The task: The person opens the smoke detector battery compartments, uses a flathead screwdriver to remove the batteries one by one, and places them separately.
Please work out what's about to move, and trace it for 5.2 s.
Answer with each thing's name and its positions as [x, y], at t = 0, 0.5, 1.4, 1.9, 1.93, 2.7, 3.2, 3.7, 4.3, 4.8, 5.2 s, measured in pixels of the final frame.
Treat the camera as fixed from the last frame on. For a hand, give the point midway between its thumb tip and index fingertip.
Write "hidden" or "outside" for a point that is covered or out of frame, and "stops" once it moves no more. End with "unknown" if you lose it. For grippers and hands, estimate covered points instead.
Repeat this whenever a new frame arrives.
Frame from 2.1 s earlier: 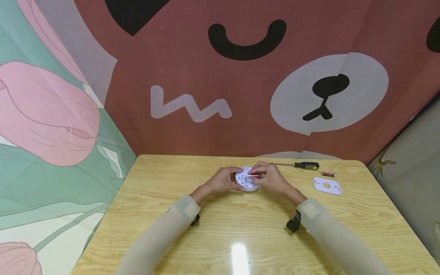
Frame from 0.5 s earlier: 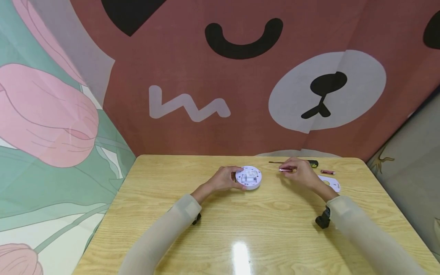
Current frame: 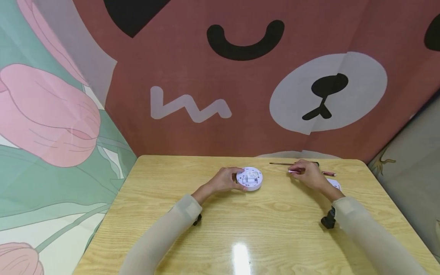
white cover plate: [333, 184] [333, 184] [333, 184] [333, 184] [333, 184] [322, 183] [324, 183] [324, 184] [324, 184] [316, 183] [309, 181]
right hand: [292, 173] [294, 174] [301, 174] [307, 177] [307, 177] [320, 184] [324, 186] [324, 186] [326, 186] [319, 184] [311, 183]

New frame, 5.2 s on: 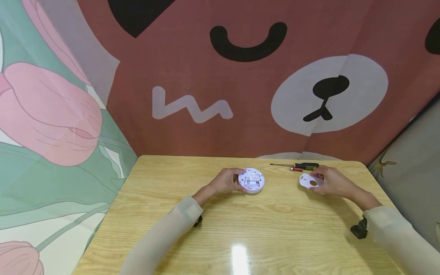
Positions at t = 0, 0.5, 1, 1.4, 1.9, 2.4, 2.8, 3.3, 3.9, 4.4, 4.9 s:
white cover plate: [311, 182] [300, 180] [290, 177] [281, 176] [271, 177] [262, 176] [255, 177] [252, 177] stops
right hand: [312, 184] [301, 181] [291, 179] [283, 180] [273, 180] [264, 179] [258, 179] [254, 179] [253, 179] [258, 173] [262, 175]

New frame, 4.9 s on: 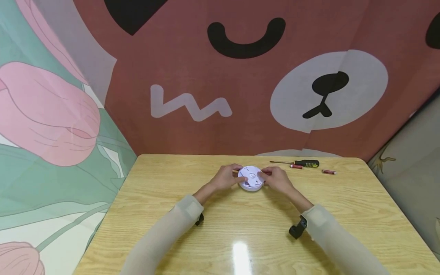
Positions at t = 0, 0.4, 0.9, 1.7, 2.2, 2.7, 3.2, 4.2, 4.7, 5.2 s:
white round smoke detector: [251, 180] [252, 180] [252, 180] [252, 181] [251, 180] [251, 179] [252, 176] [253, 170] stops
left hand: [248, 175] [248, 174] [249, 175] [249, 175] [249, 174] [248, 173] [250, 169] [253, 169] [250, 165] [250, 170]

